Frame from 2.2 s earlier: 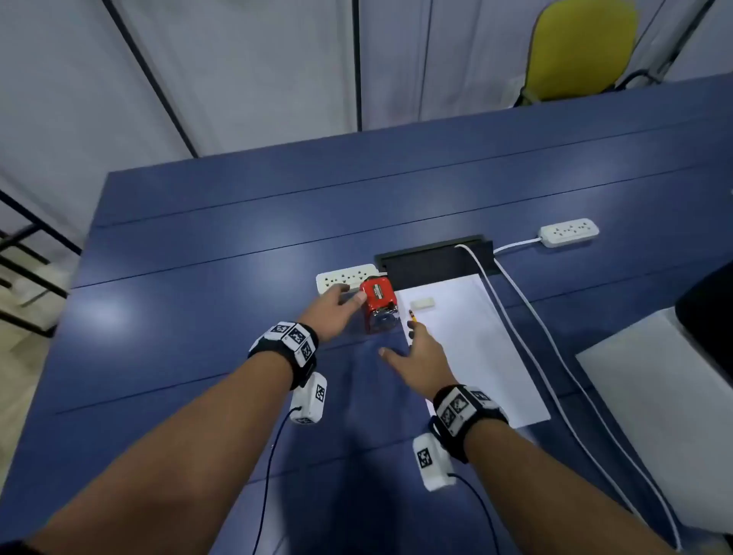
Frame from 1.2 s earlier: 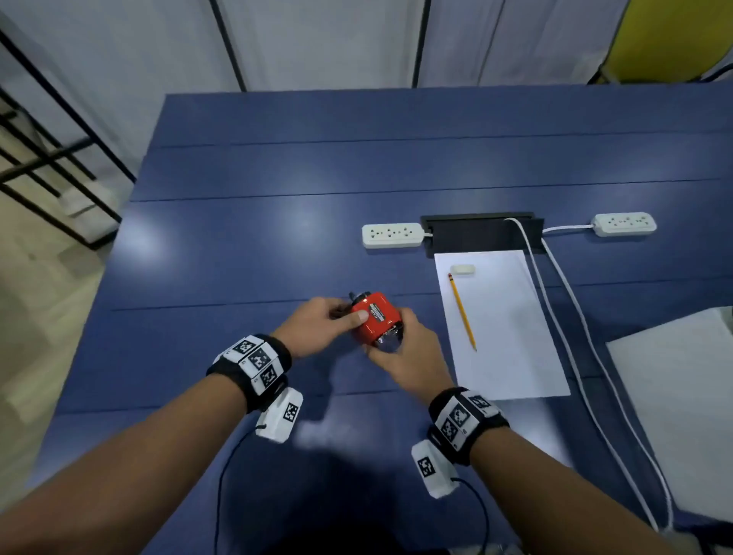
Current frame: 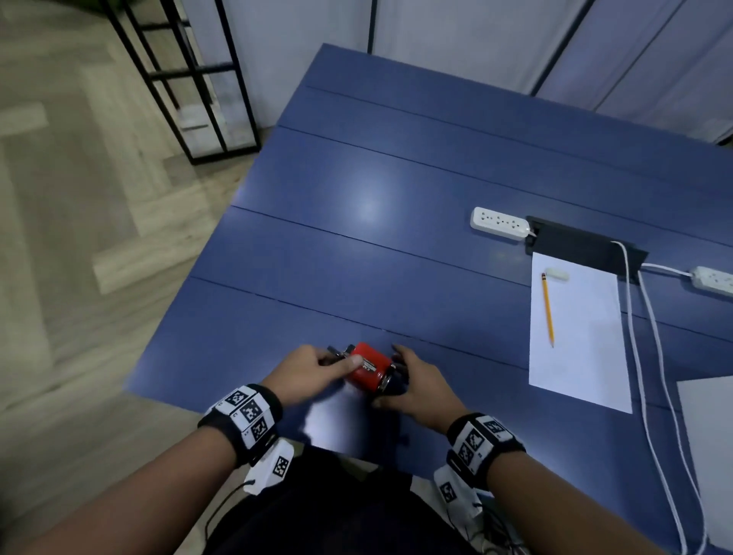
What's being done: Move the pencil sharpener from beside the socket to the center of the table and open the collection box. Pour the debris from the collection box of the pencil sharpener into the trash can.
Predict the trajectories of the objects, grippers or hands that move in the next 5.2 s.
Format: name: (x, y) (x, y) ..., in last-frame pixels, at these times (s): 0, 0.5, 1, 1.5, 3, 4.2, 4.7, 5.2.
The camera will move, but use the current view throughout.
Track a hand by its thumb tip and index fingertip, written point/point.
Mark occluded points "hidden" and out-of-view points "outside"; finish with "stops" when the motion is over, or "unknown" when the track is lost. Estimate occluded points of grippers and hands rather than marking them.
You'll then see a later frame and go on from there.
red pencil sharpener: (370, 367) (371, 369) (372, 373) (381, 376) (378, 376) (380, 364) (389, 346) (389, 346)
clear plastic collection box: hidden hidden hidden hidden (393, 391) (428, 408) (431, 408) (412, 414)
left hand: (359, 357)/(338, 377) (377, 362)/(356, 372) (365, 393)/(364, 320) (363, 394)/(379, 356) (363, 398)/(379, 356) (375, 388)/(388, 348) (377, 387)/(373, 303) (358, 455)/(338, 406)
right hand: (371, 406)/(391, 344) (377, 398)/(380, 359) (393, 413)/(403, 361) (377, 400)/(389, 368) (383, 405)/(399, 376) (428, 429)/(436, 399) (438, 437)/(447, 390) (419, 433)/(420, 400)

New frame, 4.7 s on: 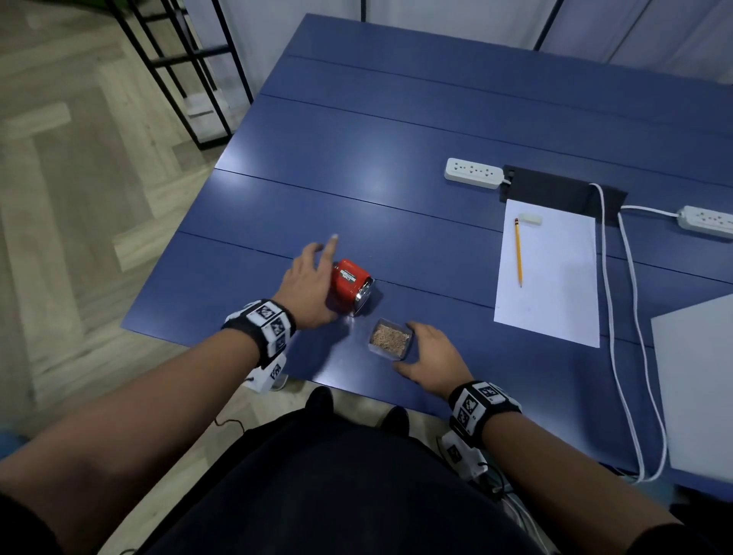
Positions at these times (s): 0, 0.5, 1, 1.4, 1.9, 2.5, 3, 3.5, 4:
clear plastic collection box: (391, 339) (373, 344) (313, 361) (268, 374) (232, 400) (247, 388) (250, 360) (261, 351) (240, 360)
small gray trash can: (251, 368) (251, 368) (251, 368) (251, 368) (251, 368) (251, 368) (251, 368) (264, 362) (256, 387)
left hand: (337, 317)/(330, 239) (320, 377)/(307, 339) (310, 381)/(306, 343) (259, 389)/(258, 362) (221, 419)/(223, 385) (241, 403)/(242, 374) (232, 382)/(223, 375) (263, 384)/(252, 389) (250, 411)/(243, 418)
right hand: (395, 362)/(408, 324) (379, 360)/(382, 333) (322, 378)/(321, 353) (279, 389)/(275, 355) (235, 417)/(235, 380) (256, 380)/(254, 383) (258, 358)/(262, 360) (273, 350)/(269, 354) (246, 357)/(252, 356)

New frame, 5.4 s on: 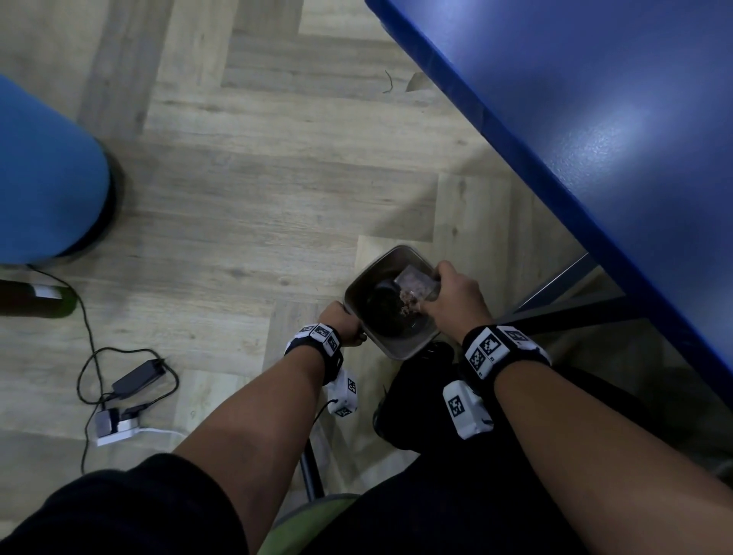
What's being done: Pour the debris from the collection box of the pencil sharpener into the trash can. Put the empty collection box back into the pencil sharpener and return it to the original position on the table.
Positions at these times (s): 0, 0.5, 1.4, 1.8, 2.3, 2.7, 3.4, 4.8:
clear plastic collection box: (416, 285) (407, 283) (405, 286) (405, 280) (415, 278) (416, 279) (420, 289) outside
left hand: (362, 332)/(352, 333) (361, 330)/(356, 333) (364, 330)/(357, 329) (362, 329)/(357, 332) (362, 328)/(358, 329) (362, 328)/(356, 330) (353, 293)/(324, 283) unknown
right hand: (417, 305)/(435, 288) (413, 305)/(423, 283) (420, 307)/(420, 284) (423, 304)/(420, 282) (426, 302)/(428, 277) (428, 302)/(429, 278) (427, 284)/(439, 277) outside

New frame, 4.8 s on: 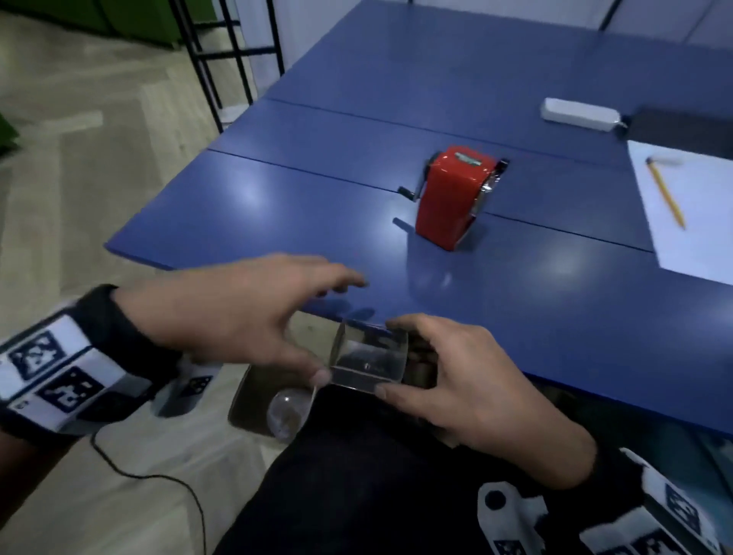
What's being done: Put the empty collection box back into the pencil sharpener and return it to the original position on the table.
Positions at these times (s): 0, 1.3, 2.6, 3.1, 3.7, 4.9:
red pencil sharpener: (456, 196) (501, 267) (505, 265) (505, 264) (506, 264) (500, 253)
clear plastic collection box: (369, 356) (540, 357) (512, 322) (513, 323) (510, 316) (494, 301)
left hand: (338, 383)/(375, 280) (449, 262)/(537, 245) (524, 229)/(546, 213) (524, 228)/(544, 214) (523, 220)/(542, 204) (481, 327)/(479, 227)
right hand: (375, 387)/(382, 324) (519, 393)/(563, 360) (486, 340)/(537, 324) (487, 338)/(535, 328) (502, 335)/(543, 297) (508, 315)/(531, 263)

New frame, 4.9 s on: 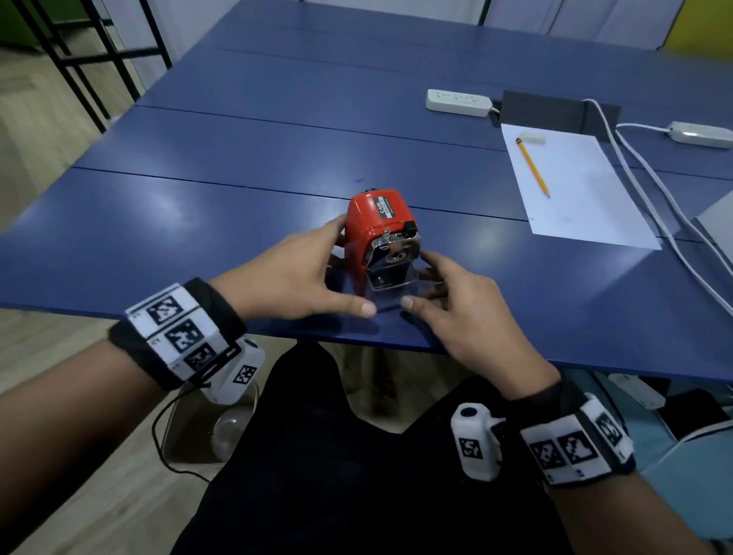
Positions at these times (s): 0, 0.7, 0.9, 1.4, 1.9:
red pencil sharpener: (380, 241) (381, 235) (381, 236) (382, 232) (460, 177)
clear plastic collection box: (391, 286) (388, 273) (387, 275) (390, 269) hidden
left hand: (375, 313)/(366, 218) (379, 289)/(356, 229) (371, 294)/(358, 227) (356, 307)/(334, 246) (343, 303)/(339, 249)
right hand: (404, 297)/(418, 246) (395, 276)/(401, 251) (397, 277)/(402, 248) (350, 266)/(409, 212) (436, 192)/(481, 167)

